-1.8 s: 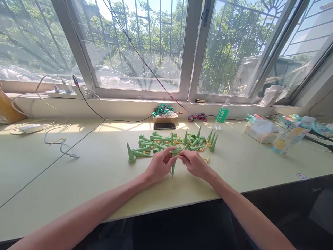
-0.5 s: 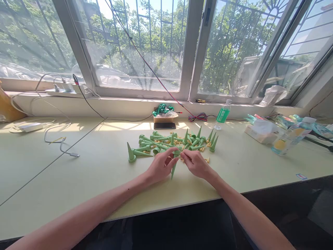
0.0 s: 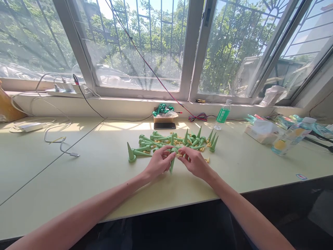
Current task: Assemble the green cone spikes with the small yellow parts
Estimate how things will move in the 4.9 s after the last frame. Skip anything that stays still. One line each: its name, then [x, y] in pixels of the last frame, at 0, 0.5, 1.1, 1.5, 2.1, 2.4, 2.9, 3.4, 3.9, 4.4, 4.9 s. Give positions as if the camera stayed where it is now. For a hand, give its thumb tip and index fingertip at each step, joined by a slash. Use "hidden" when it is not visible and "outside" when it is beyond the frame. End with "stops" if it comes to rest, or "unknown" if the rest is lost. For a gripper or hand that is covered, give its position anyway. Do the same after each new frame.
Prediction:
right hand: [179, 158]/[178, 153] [180, 156]/[180, 160] [180, 156]/[179, 155] [179, 157]/[179, 156] [183, 151]/[188, 162] [180, 156]/[179, 150] [181, 156]/[181, 160] [181, 151]/[185, 161] [180, 156]/[182, 161] [183, 150]/[188, 164] [180, 157]/[178, 153]

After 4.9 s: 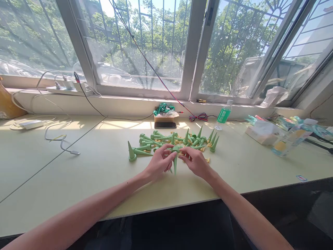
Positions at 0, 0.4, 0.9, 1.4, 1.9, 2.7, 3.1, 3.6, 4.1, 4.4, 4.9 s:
left hand: [178, 152]/[176, 149] [179, 155]/[178, 150] [179, 155]/[178, 149] [177, 151]/[176, 149] [181, 159]/[179, 151] [178, 151]/[176, 147] [178, 153]/[178, 149] [178, 156]/[180, 148] [179, 156]/[181, 147] [178, 152]/[178, 146] [177, 150]/[177, 148]
right hand: [180, 156]/[179, 153] [181, 156]/[182, 160] [183, 150]/[185, 161] [180, 157]/[185, 162] [184, 151]/[189, 164] [180, 155]/[181, 154] [180, 156]/[184, 162] [182, 156]/[186, 164] [181, 154]/[187, 164] [179, 153]/[181, 160] [179, 157]/[181, 160]

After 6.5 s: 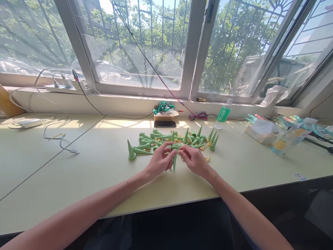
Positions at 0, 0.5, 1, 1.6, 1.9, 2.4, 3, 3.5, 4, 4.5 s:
small yellow part: [178, 151] [180, 153] [180, 153] hidden hidden hidden hidden [189, 144] hidden hidden
left hand: [178, 151]/[176, 146] [179, 153]/[179, 147] [179, 153]/[180, 146] [181, 156]/[185, 149] [179, 157]/[184, 150] [180, 160]/[185, 150] [180, 159]/[184, 150] [178, 153]/[176, 152] [176, 154]/[174, 156] [174, 152]/[174, 155]
right hand: [180, 152]/[180, 155] [181, 151]/[184, 161] [180, 151]/[183, 161] [179, 154]/[183, 164] [178, 155]/[184, 165] [177, 157]/[184, 166] [176, 159]/[183, 166] [189, 144]/[193, 153] [203, 145]/[201, 148] [202, 148]/[201, 148]

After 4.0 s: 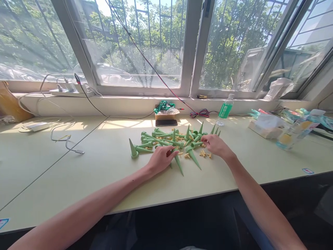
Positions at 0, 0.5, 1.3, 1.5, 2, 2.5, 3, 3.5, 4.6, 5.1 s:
small yellow part: hidden hidden hidden [198, 136] [189, 140] [186, 144] [184, 144] [184, 144] [180, 150] [180, 151]
left hand: [178, 151]/[176, 154] [176, 149]/[176, 153] [176, 150]/[177, 151] [177, 152]/[178, 150] stops
right hand: [205, 141]/[203, 145] [204, 145]/[203, 145] [201, 139]/[201, 142] [199, 137]/[197, 138] [191, 140]/[188, 142] [188, 145]/[188, 146] [186, 148]/[185, 147] [186, 149]/[184, 148] [182, 153]/[181, 152] [182, 151]/[184, 156]

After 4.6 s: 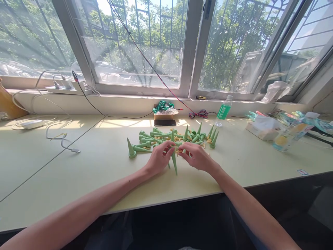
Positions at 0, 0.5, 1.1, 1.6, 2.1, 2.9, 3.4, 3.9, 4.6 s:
left hand: [175, 148]/[176, 147] [176, 150]/[177, 149] [178, 157]/[178, 149] stops
right hand: [180, 154]/[179, 153] [180, 152]/[182, 157] [180, 151]/[185, 156] [181, 151]/[186, 158] [181, 152]/[182, 155] [181, 151]/[187, 158] [181, 151]/[186, 157] [181, 152]/[182, 155] [180, 152]/[183, 155]

